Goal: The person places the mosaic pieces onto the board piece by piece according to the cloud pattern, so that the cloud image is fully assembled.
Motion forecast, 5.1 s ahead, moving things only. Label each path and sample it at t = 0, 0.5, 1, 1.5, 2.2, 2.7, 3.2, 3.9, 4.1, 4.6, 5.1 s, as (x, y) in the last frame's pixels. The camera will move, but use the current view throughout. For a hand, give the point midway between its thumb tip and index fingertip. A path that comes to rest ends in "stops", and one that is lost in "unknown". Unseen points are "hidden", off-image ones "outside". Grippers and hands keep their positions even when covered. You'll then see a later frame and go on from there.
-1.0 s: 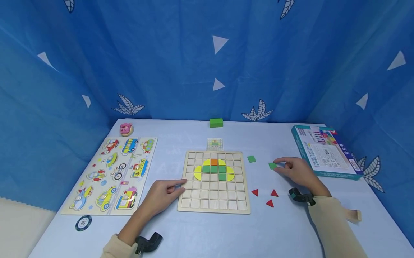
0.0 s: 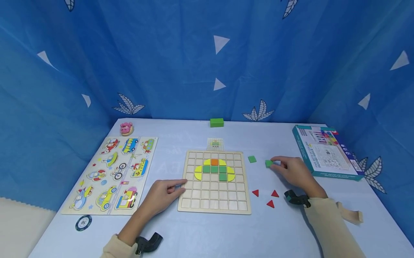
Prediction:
green square tile: (269, 163) (249, 167) (224, 176) (215, 176) stops
green square tile: (252, 159) (252, 159) (252, 159) (252, 159) (252, 159) (252, 159) (252, 159) (252, 158) (252, 158) (250, 158) (233, 163)
right hand: (272, 165) (252, 171) (226, 179) (216, 179) (217, 177) (246, 157) (254, 159) (252, 160) (253, 160) (250, 159) (232, 164)

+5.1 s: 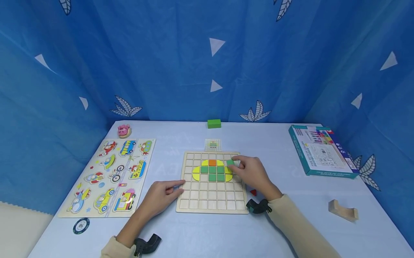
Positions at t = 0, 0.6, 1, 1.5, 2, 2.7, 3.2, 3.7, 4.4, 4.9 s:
green square tile: (230, 163) (206, 173) (204, 177) stops
red triangle tile: (254, 193) (254, 193) (254, 193) (254, 193) (254, 193) (253, 192) (253, 192) (248, 191) (213, 188) (204, 186)
right hand: (229, 164) (205, 176) (203, 179) (210, 175) (252, 183) (255, 195) (254, 195) (248, 194) (212, 190) (202, 189)

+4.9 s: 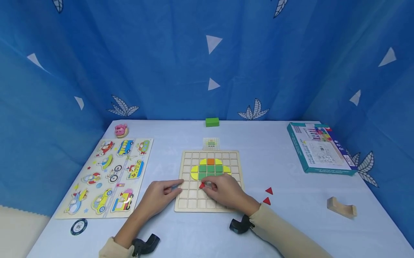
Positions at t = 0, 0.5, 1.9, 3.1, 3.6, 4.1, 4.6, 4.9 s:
red triangle tile: (269, 191) (269, 191) (269, 191) (268, 189) (268, 188) (249, 187) (219, 186) (210, 187)
right hand: (201, 188) (200, 188) (275, 191) (271, 193) (269, 193) (249, 191) (219, 190) (210, 191)

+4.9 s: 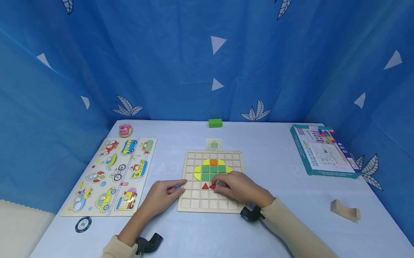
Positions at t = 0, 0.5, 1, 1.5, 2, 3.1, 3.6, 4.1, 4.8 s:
red triangle tile: (269, 203) (269, 203) (269, 203) (269, 203) (269, 203) (269, 204) (266, 202) (255, 198) (223, 189)
right hand: (213, 191) (212, 191) (211, 188) (217, 178) (256, 181) (271, 205) (269, 205) (256, 202) (224, 193)

